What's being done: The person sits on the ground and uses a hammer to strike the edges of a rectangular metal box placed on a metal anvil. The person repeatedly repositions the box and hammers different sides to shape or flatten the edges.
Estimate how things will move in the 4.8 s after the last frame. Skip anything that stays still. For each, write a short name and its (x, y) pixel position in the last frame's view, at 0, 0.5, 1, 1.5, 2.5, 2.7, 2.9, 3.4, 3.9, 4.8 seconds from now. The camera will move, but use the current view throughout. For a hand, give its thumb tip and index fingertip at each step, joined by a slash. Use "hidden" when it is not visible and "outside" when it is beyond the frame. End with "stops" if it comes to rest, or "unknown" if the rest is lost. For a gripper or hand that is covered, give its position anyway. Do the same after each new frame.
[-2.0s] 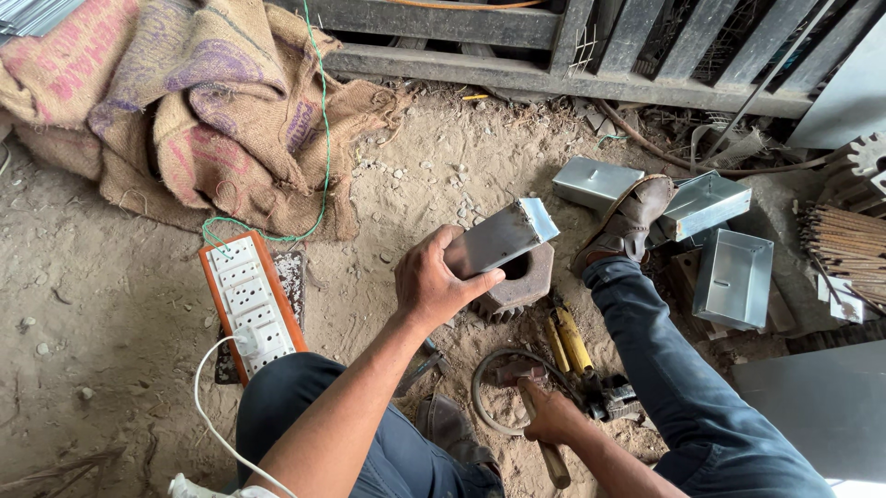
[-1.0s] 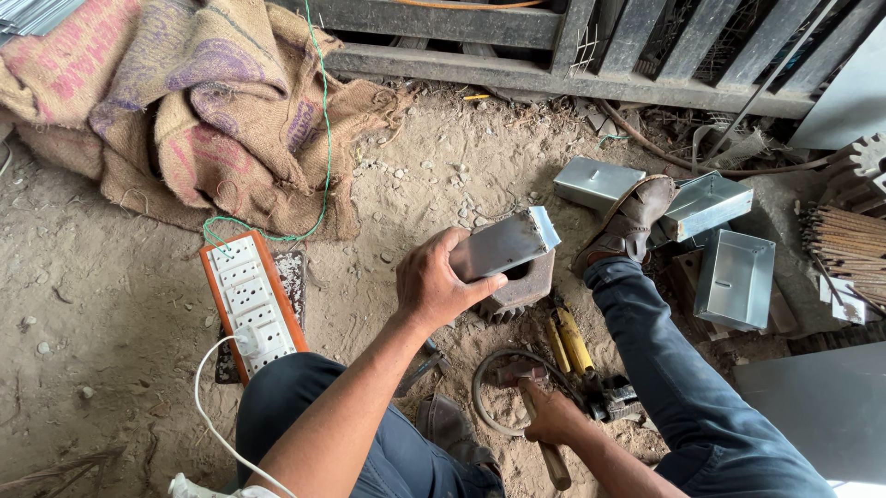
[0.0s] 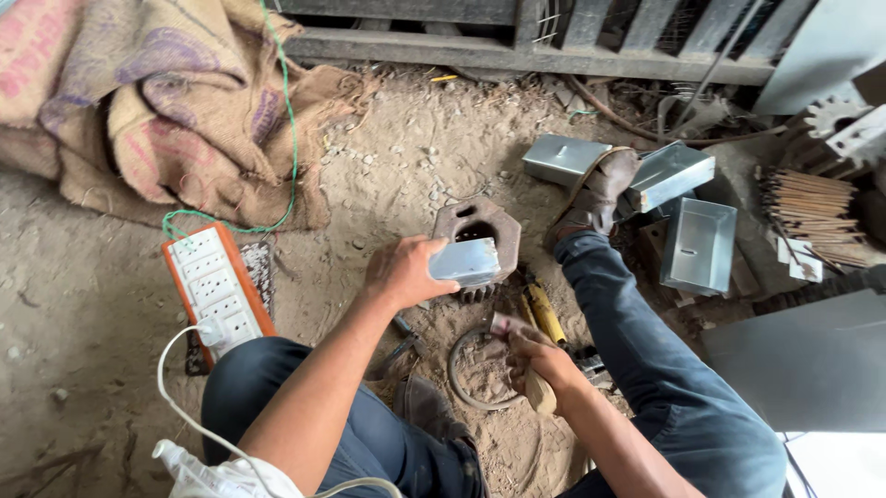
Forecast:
rectangular sheet-metal box: (464, 261) (467, 261) (470, 262) (473, 267) (466, 269) (468, 269) (465, 269) (437, 230) (436, 230) (451, 236)
hammer with wooden handle: (526, 360) (539, 290) (531, 294) (535, 288) (533, 277) (520, 277) (533, 283) (535, 314) (544, 307) (546, 300)
left hand: (455, 289)/(443, 243) (457, 288)/(444, 238) (454, 289)/(444, 248) (464, 291)/(452, 247) (454, 299)/(442, 249) (456, 295)/(444, 250) (457, 295)/(445, 248) (437, 233)/(434, 217) (444, 231)/(438, 227) (462, 241)/(459, 248)
right hand: (516, 349)/(513, 327) (528, 325)/(538, 284) (522, 315)/(531, 295) (520, 311)/(533, 284) (520, 301)/(538, 270) (511, 299)/(525, 275) (520, 309)/(535, 291) (524, 335)/(536, 317) (530, 330)/(548, 302) (529, 316)/(547, 283)

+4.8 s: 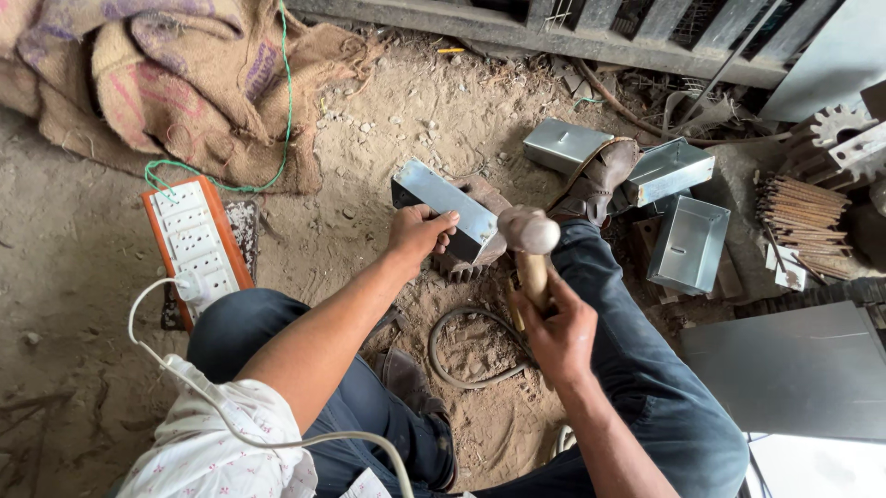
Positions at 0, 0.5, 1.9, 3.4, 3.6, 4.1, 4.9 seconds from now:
hammer with wooden handle: (534, 281) (526, 274) (496, 352) (550, 288) (528, 271) (520, 275) (530, 322)
left hand: (454, 217)/(451, 224) (455, 220)/(450, 226) (429, 196)/(429, 196) (449, 222)/(447, 220) (450, 223)/(448, 222) (452, 224)/(449, 223) (457, 220)/(457, 217)
right hand: (515, 296)/(537, 264) (508, 292)/(533, 257) (485, 367)/(496, 347) (551, 293)/(539, 296) (528, 280)/(514, 284) (526, 280)/(509, 282) (523, 318)/(520, 338)

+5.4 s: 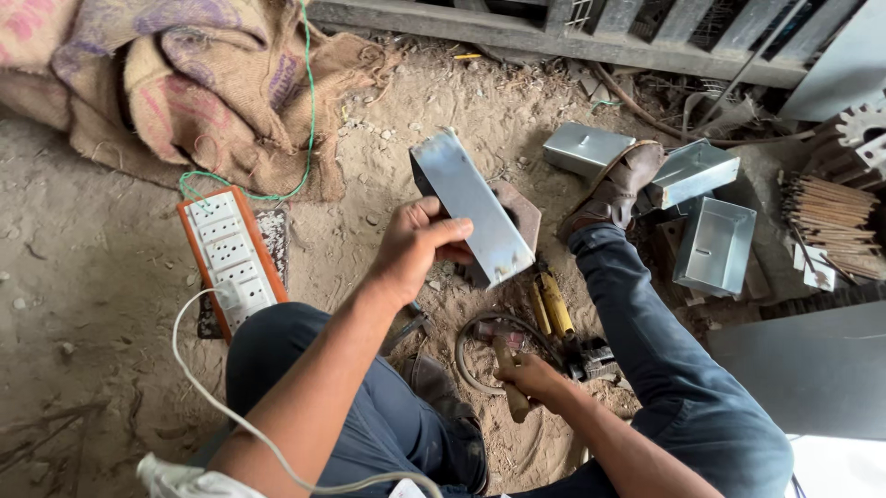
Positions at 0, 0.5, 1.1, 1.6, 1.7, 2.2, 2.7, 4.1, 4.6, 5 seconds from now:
rectangular sheet-metal box: (472, 209) (500, 277) (530, 269) (549, 265) (558, 267) (553, 266) (541, 279) (523, 262) stops
left hand: (466, 230)/(468, 224) (499, 283)/(506, 283) (482, 248)/(477, 250) (477, 246)/(470, 232) (474, 242)/(469, 228) (478, 247)/(475, 238) (491, 250)/(504, 261) (478, 279)/(513, 256) (488, 277)/(501, 235) (490, 278)/(501, 236)
right hand: (500, 371)/(508, 374) (545, 290)/(511, 290) (574, 288)/(516, 287) (563, 289)/(549, 275) (555, 287)/(574, 273) (564, 294)/(556, 269) (592, 289)/(523, 280) (530, 300)/(552, 244) (531, 292)/(540, 265) (530, 298)/(533, 272)

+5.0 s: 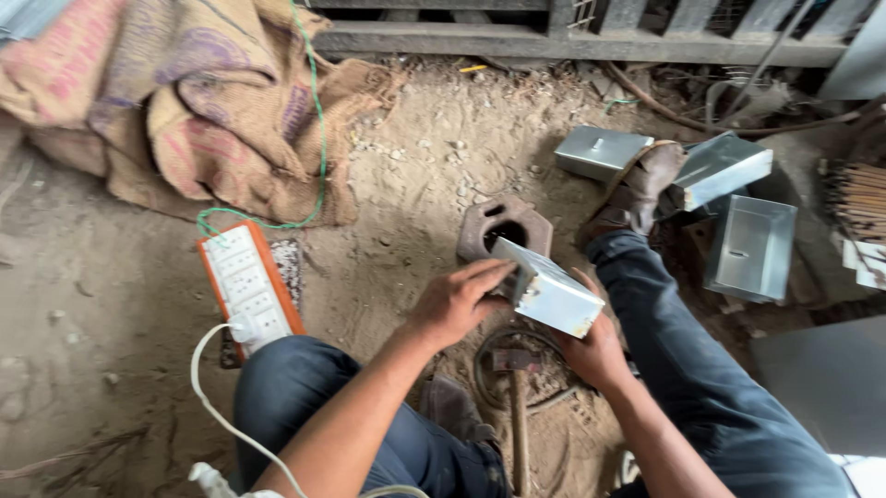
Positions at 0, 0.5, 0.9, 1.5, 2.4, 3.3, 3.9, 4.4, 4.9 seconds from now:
right hand: (553, 326)/(554, 299) (551, 330)/(553, 303) (550, 333)/(556, 302) (549, 334)/(555, 298) (549, 337)/(551, 301) (549, 337)/(551, 300) (547, 338)/(547, 305) (550, 343)/(554, 301) (549, 345)/(553, 301)

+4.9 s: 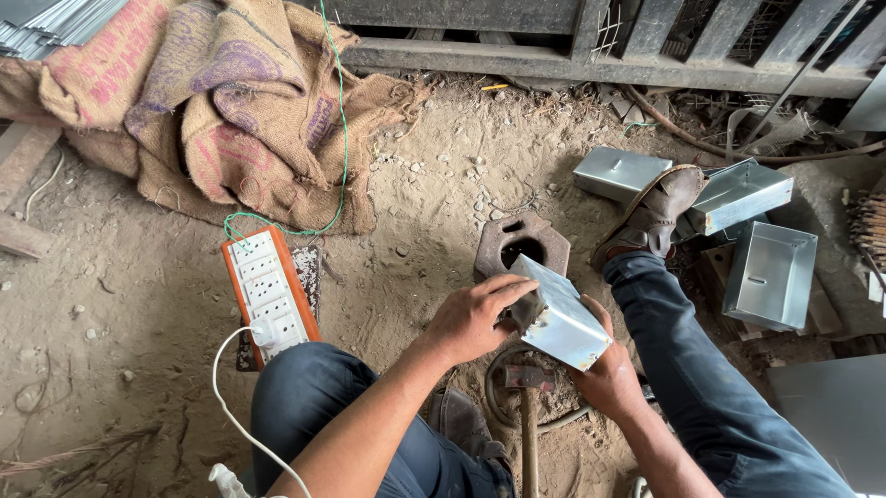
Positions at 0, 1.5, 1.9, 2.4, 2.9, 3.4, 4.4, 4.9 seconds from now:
left hand: (514, 326)/(534, 280) (505, 324)/(534, 280) (509, 325)/(532, 280) (507, 324)/(533, 280) (525, 323)/(531, 282) (525, 321)/(529, 281) (504, 338)/(495, 307) (502, 332)/(491, 311)
right hand: (559, 358)/(565, 314) (559, 356)/(563, 318) (559, 357)/(563, 319) (560, 357)/(569, 310) (575, 341)/(563, 338) (581, 345)/(572, 338) stops

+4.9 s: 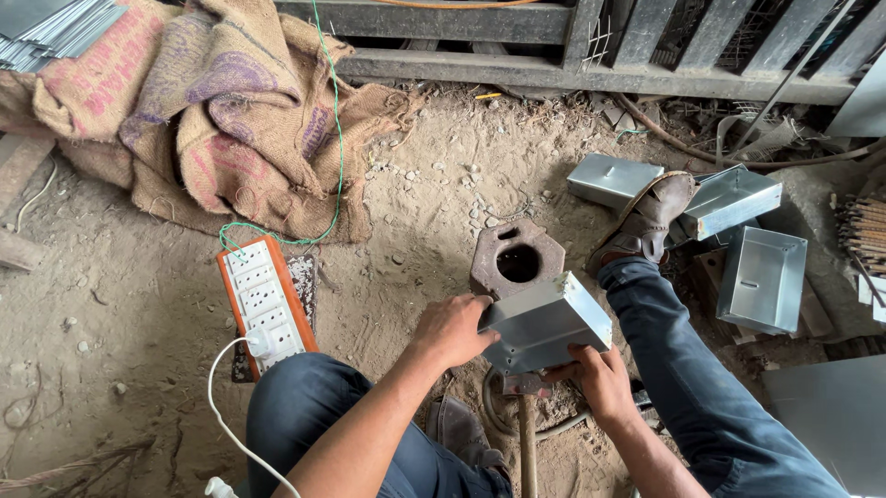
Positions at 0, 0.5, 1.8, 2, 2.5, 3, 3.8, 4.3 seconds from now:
rectangular sheet-metal box: (547, 325) (540, 333) (555, 316) (553, 316) (556, 321) (523, 309) (534, 282) (537, 286)
hammer with wooden handle: (526, 429) (526, 429) (526, 429) (526, 429) (526, 429) (526, 429) (548, 418) (556, 414)
left hand: (495, 339)/(484, 318) (507, 338)/(498, 314) (524, 334)/(532, 284) (523, 335)/(527, 288) (522, 335)/(523, 291) (493, 285)/(497, 279) (481, 267)/(487, 250) (484, 266)/(490, 249)
right hand: (577, 347)/(563, 340) (570, 351)/(557, 350) (586, 329)/(564, 328) (586, 329)/(566, 325) (582, 335)/(564, 332) (547, 359)/(547, 351) (539, 445)/(561, 438) (557, 422)/(565, 425)

